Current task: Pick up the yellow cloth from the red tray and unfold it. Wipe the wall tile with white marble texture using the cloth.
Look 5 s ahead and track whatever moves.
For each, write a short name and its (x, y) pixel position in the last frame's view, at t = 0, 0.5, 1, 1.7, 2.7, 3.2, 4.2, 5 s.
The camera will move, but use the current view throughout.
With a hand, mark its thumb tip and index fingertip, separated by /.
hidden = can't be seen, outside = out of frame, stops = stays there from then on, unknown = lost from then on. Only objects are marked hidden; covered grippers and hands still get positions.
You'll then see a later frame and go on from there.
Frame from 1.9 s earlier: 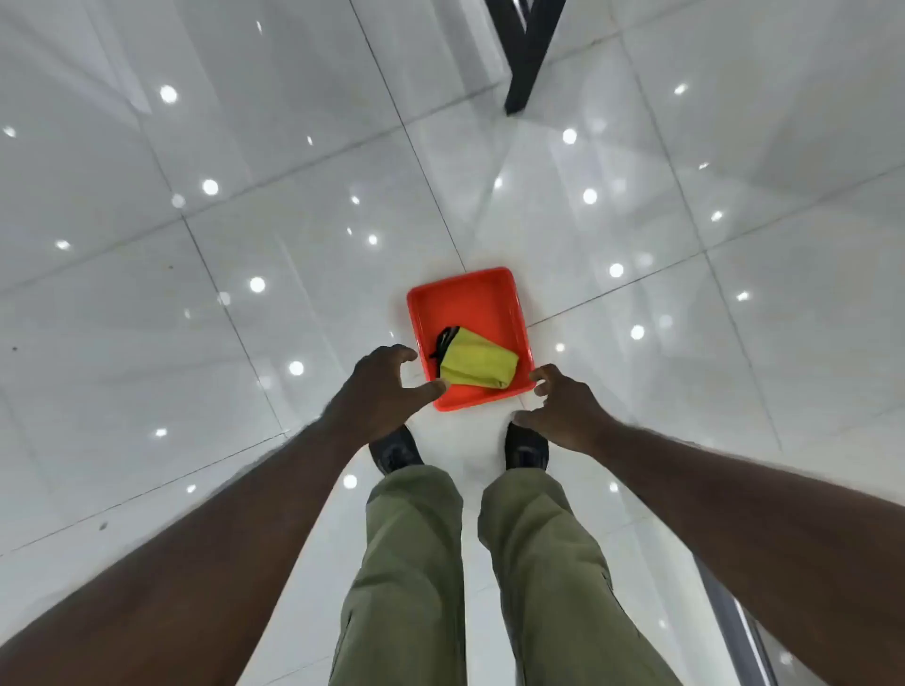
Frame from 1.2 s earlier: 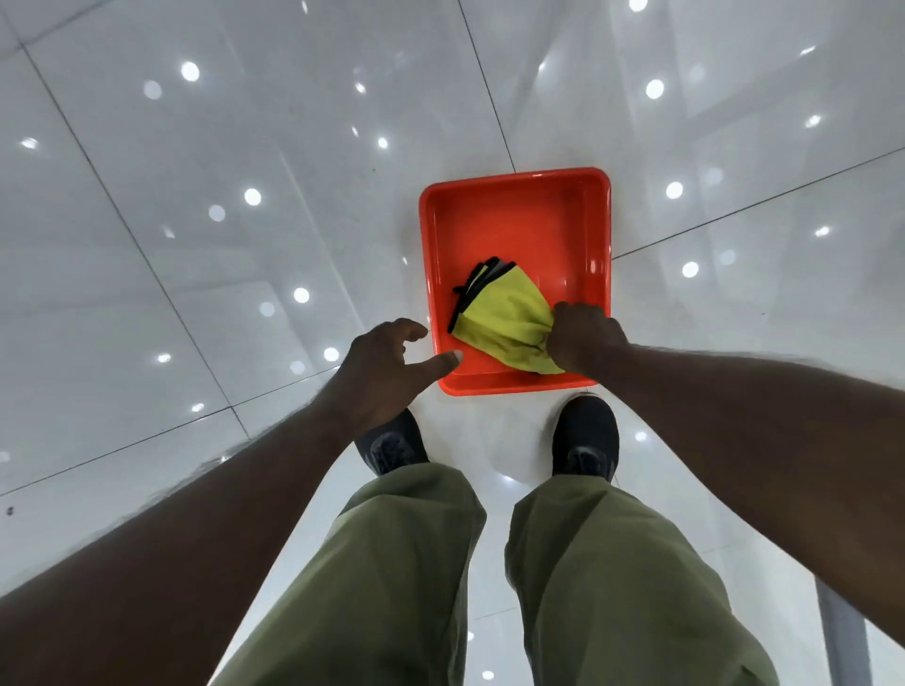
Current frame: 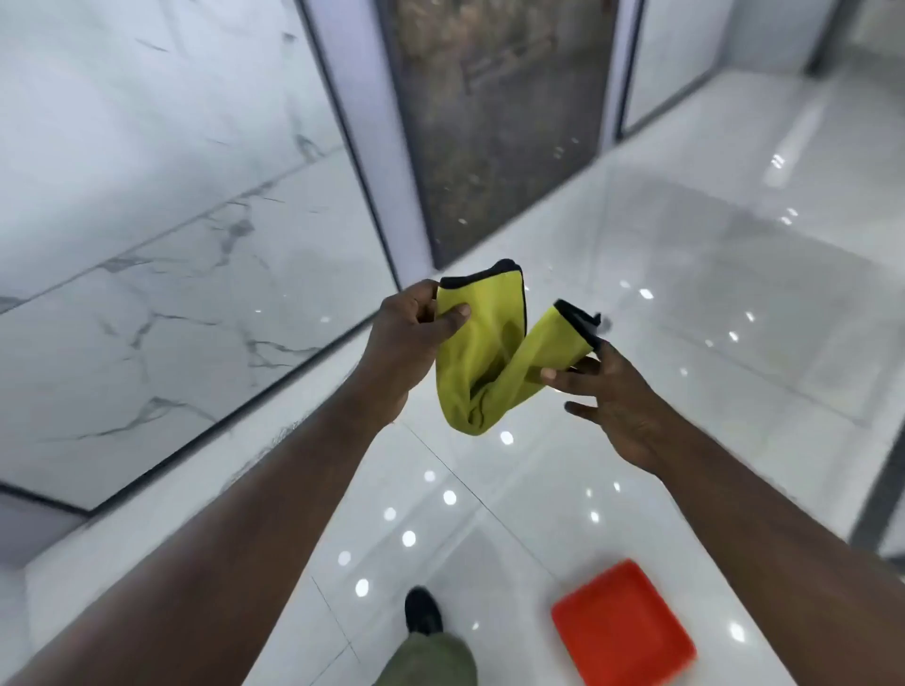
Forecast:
yellow cloth with black trim: (492, 361) outside outside outside outside outside outside outside
left hand: (447, 314)/(443, 312) outside outside outside outside outside outside outside
right hand: (521, 379)/(546, 314) outside outside outside outside outside outside outside

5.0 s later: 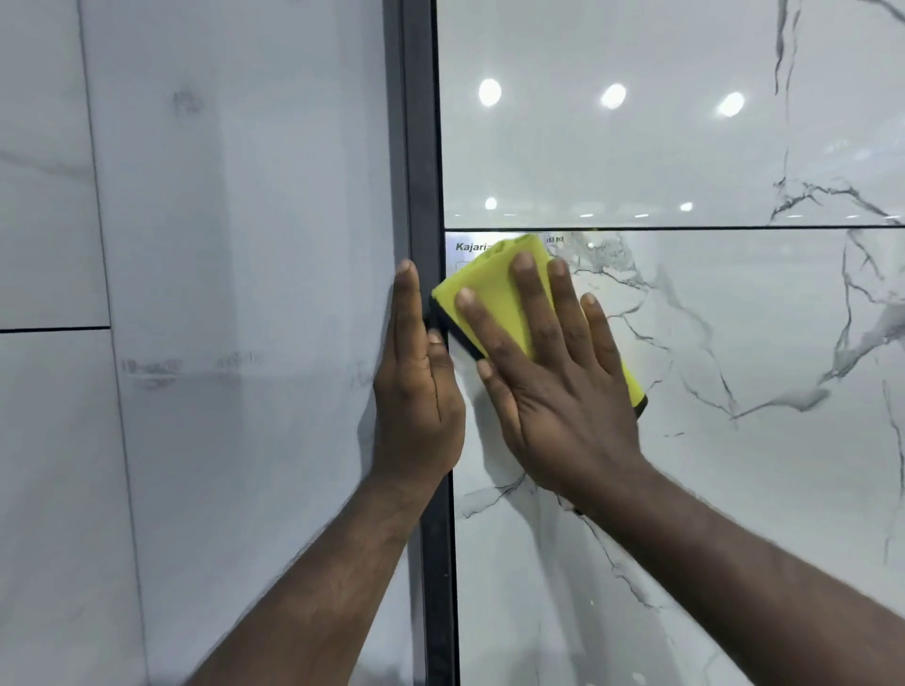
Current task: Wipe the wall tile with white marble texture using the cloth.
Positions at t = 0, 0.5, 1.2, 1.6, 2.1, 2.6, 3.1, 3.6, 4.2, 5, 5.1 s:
yellow cloth with black trim: (534, 339) (645, 305) (692, 291) (733, 283) (710, 329) (756, 305) (737, 327) (814, 322) (880, 321) outside outside
left hand: (428, 333)/(403, 272) (447, 330)/(439, 270) (536, 303)/(527, 231) (530, 305)/(525, 232) (532, 307)/(527, 232) (534, 305)/(527, 233) (551, 317)/(527, 234) (634, 331)/(620, 234) (718, 320)/(695, 225) (846, 306)/(818, 219) (842, 309)/(818, 222)
right hand: (504, 353)/(495, 284) (614, 288)/(644, 215) (652, 293)/(667, 215) (675, 282)/(690, 206) (671, 342)/(682, 261) (717, 297)/(746, 223) (704, 328)/(714, 258) (808, 298)/(837, 229) (863, 319)/(875, 255) outside outside

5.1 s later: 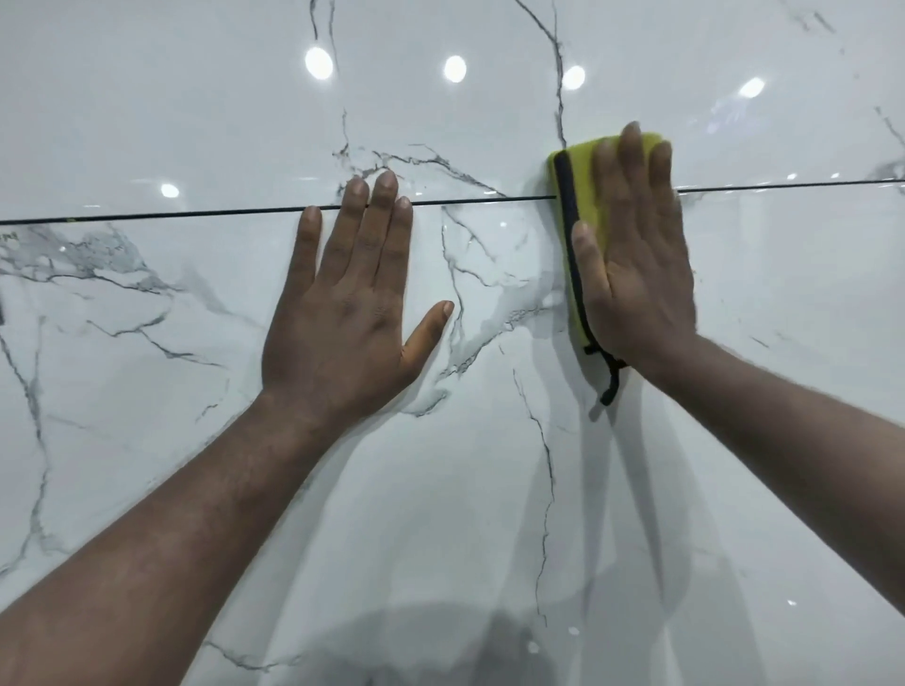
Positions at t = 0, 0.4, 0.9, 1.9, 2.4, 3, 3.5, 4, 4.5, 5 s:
yellow cloth with black trim: (618, 243) (623, 253) (615, 305) (743, 258) (788, 236) (778, 276) (834, 239) (827, 253) (853, 249) (865, 259)
left hand: (436, 297)/(386, 196) (438, 297)/(388, 197) (439, 300)/(388, 198) (632, 254)/(609, 175) (631, 263)/(611, 185) (647, 274)/(615, 187) (656, 276)/(640, 197) (715, 253)/(696, 173) (731, 267)/(721, 187) (742, 270)/(733, 184)
right hand: (591, 222)/(611, 149) (598, 236)/(607, 169) (599, 298)/(588, 238) (716, 270)/(714, 214) (760, 232)/(771, 171) (742, 290)/(741, 236) (798, 236)/(815, 178) (792, 269)/(797, 213) (845, 239)/(884, 176) (846, 246)/(875, 189)

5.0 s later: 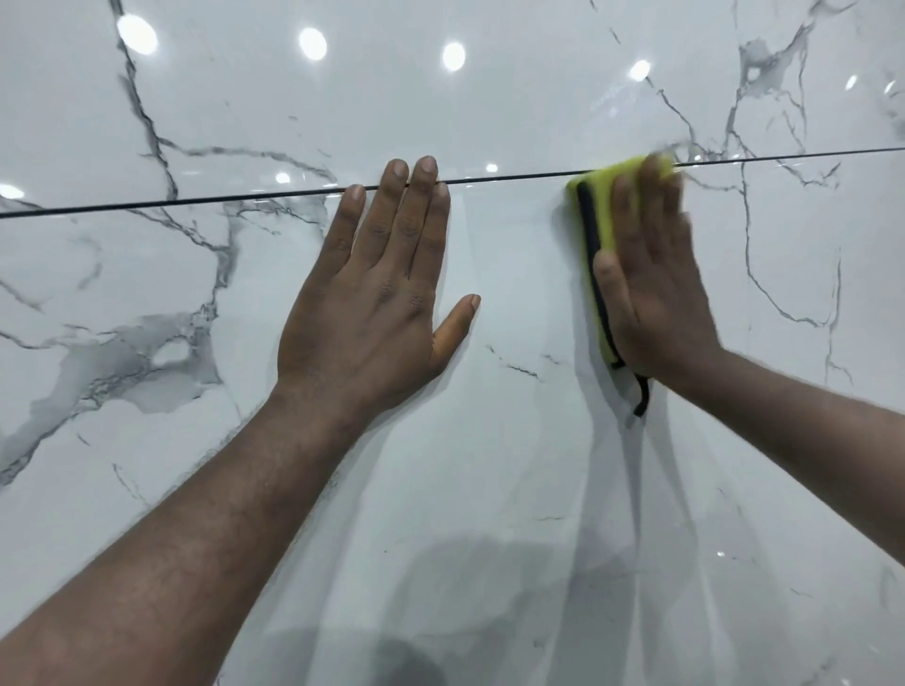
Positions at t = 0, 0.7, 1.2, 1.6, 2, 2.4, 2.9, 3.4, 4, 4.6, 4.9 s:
yellow cloth with black trim: (632, 262) (712, 220) (744, 245) (776, 236) (796, 244) (807, 240) (851, 194) (859, 198) (883, 188) (866, 225) (899, 200)
left hand: (468, 288)/(430, 176) (546, 281)/(521, 180) (652, 244)/(636, 155) (655, 257)/(642, 173) (657, 256)/(644, 174) (651, 256)/(639, 175) (712, 243)/(705, 165) (754, 224)/(750, 152) (756, 232)/(751, 160) (763, 234)/(756, 161) (783, 234)/(755, 172)
right hand: (611, 246)/(633, 176) (675, 220)/(696, 153) (721, 261)/(717, 206) (753, 240)/(760, 182) (770, 244)/(787, 186) (776, 240)/(789, 182) (823, 190)/(840, 134) (834, 200)/(842, 149) (856, 182)/(878, 128) (834, 235)/(844, 181) (858, 210)/(871, 159)

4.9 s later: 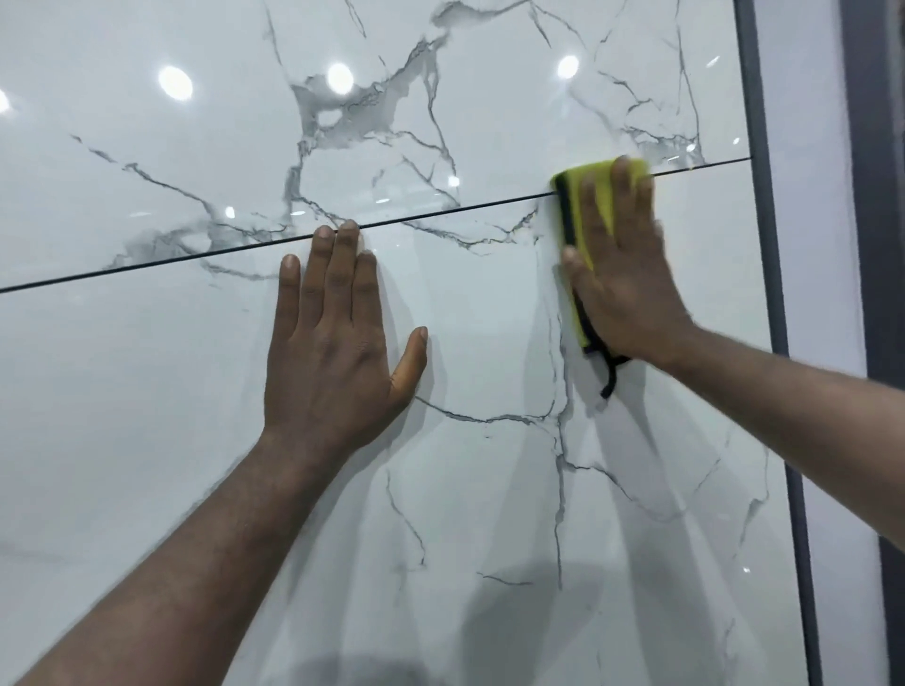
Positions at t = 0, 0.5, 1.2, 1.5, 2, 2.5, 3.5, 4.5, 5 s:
yellow cloth with black trim: (611, 255) (645, 262) (683, 258) (742, 232) (746, 262) (724, 249) (764, 298) (705, 267) (721, 280)
left hand: (414, 321)/(353, 245) (541, 277)/(505, 198) (579, 273)/(547, 203) (580, 276)/(547, 203) (588, 281)/(551, 205) (592, 286)/(555, 208) (595, 286)/(557, 208) (593, 286)/(556, 211) (563, 314)/(547, 236)
right hand: (561, 269)/(572, 201) (620, 283)/(609, 227) (662, 270)/(661, 216) (710, 225)/(735, 168) (707, 252)/(726, 198) (696, 251)/(703, 196) (745, 275)/(774, 232) (684, 260)/(693, 207) (697, 274)/(717, 228)

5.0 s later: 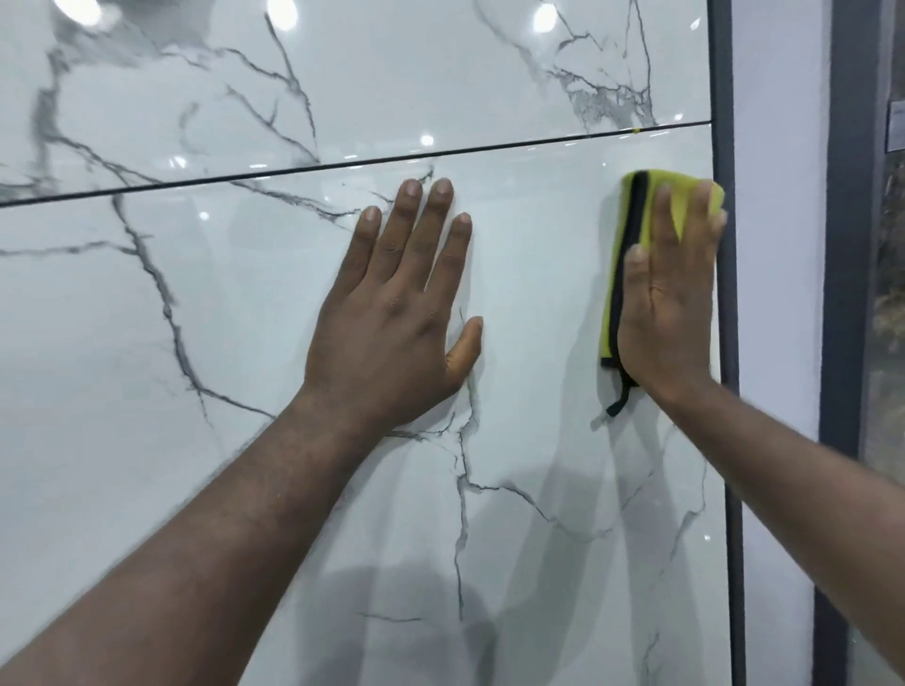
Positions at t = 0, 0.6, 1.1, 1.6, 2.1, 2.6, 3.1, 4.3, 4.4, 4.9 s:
yellow cloth with black trim: (662, 272) (478, 351) (505, 287) (535, 313) (313, 389) (265, 370) (326, 421) outside outside outside
left hand: (462, 310)/(441, 209) (285, 384)/(249, 273) (284, 384)/(245, 279) (278, 390)/(243, 288) (15, 467)/outside outside outside outside outside outside
right hand: (633, 264)/(661, 208) (447, 332)/(454, 255) (476, 288)/(480, 212) (493, 310)/(525, 246) (278, 393)/(281, 306) (238, 362)/(258, 268) (287, 394)/(331, 318) outside outside outside

